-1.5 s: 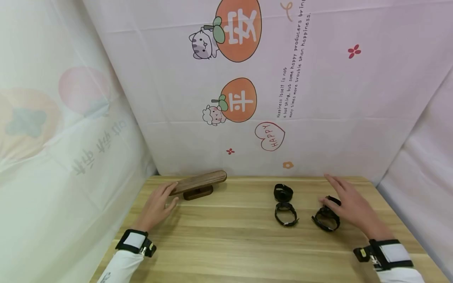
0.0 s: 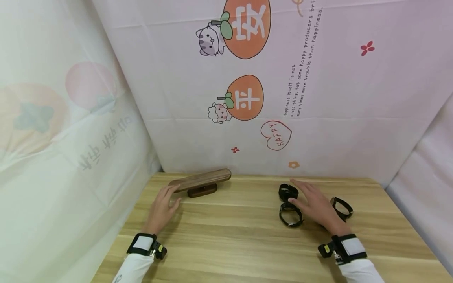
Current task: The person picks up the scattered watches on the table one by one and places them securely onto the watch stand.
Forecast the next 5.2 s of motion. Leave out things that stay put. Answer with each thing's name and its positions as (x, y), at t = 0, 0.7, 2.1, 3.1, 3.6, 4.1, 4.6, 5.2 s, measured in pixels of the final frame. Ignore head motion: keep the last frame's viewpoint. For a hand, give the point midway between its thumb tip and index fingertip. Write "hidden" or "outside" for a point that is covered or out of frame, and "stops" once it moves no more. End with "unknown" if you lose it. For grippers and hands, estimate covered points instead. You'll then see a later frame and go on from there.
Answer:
right hand: (295, 189) (284, 190) (263, 186) (251, 183) (246, 184) (242, 183) (238, 181) (235, 180)

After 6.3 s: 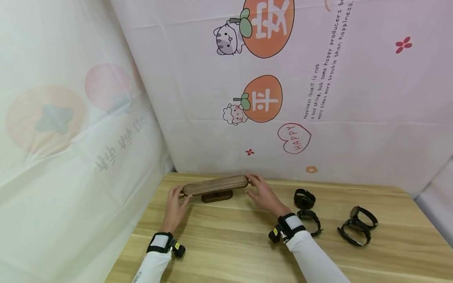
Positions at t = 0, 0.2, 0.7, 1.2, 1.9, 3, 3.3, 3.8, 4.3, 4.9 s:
wooden watch stand: (216, 187) (217, 188) (220, 190) (222, 190) (227, 192) (236, 194) (239, 195) (243, 196) (247, 197) (253, 198)
left hand: (193, 190) (194, 191) (196, 192) (198, 192) (203, 192) (211, 193) (215, 193) (219, 194) (222, 194) (227, 195)
right hand: (249, 183) (251, 183) (253, 186) (254, 186) (259, 189) (268, 194) (272, 194) (277, 196) (281, 198) (287, 199)

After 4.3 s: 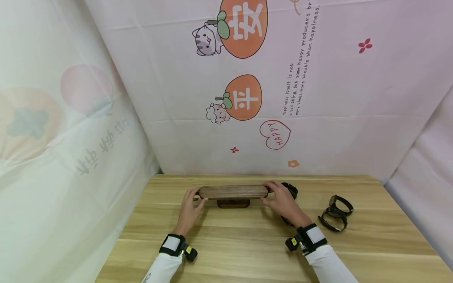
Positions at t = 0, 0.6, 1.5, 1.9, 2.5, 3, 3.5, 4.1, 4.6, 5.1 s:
wooden watch stand: (233, 193) (238, 194) (243, 195) stops
left hand: (209, 192) (213, 192) (217, 193) (219, 193) (220, 193) (220, 199) (237, 208) (251, 211) (255, 212) (258, 213)
right hand: (265, 192) (271, 193) (276, 194) (277, 194) (286, 193) (299, 202) (302, 208) (301, 209) stops

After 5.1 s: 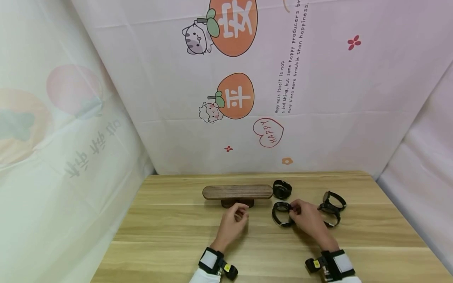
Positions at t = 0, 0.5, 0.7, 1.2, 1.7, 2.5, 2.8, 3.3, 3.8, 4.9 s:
black digital watch: (283, 214) (280, 216) (279, 216) (277, 217) (275, 217) (271, 218) (270, 218) (269, 218) (267, 218) (262, 214)
left hand: (252, 212) (255, 213) (258, 214) (262, 212) (263, 210) (267, 211) (267, 212) (266, 212) (263, 212) (260, 212)
right hand: (294, 210) (292, 211) (291, 212) (288, 213) (286, 212) (282, 213) (281, 213) (280, 212) (278, 211) (272, 212)

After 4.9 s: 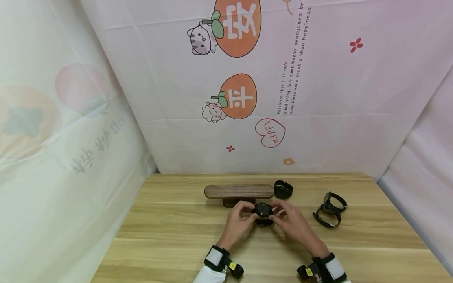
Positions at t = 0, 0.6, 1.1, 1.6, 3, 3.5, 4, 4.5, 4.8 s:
left hand: (261, 211) (262, 210) (263, 211) (263, 212) (265, 213) (266, 214) (265, 213) (242, 197) (225, 190)

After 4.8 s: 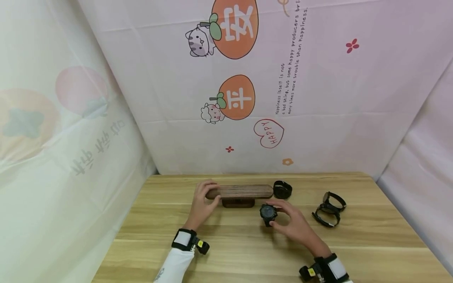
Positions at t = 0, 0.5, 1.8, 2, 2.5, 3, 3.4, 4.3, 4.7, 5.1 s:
black digital watch: (268, 213) (272, 212) (285, 199) (285, 198) (282, 194) (279, 192) (276, 191) (272, 191) (270, 190) (268, 190)
right hand: (271, 212) (276, 210) (289, 199) (289, 197) (287, 194) (285, 192) (282, 191) (277, 190) stops

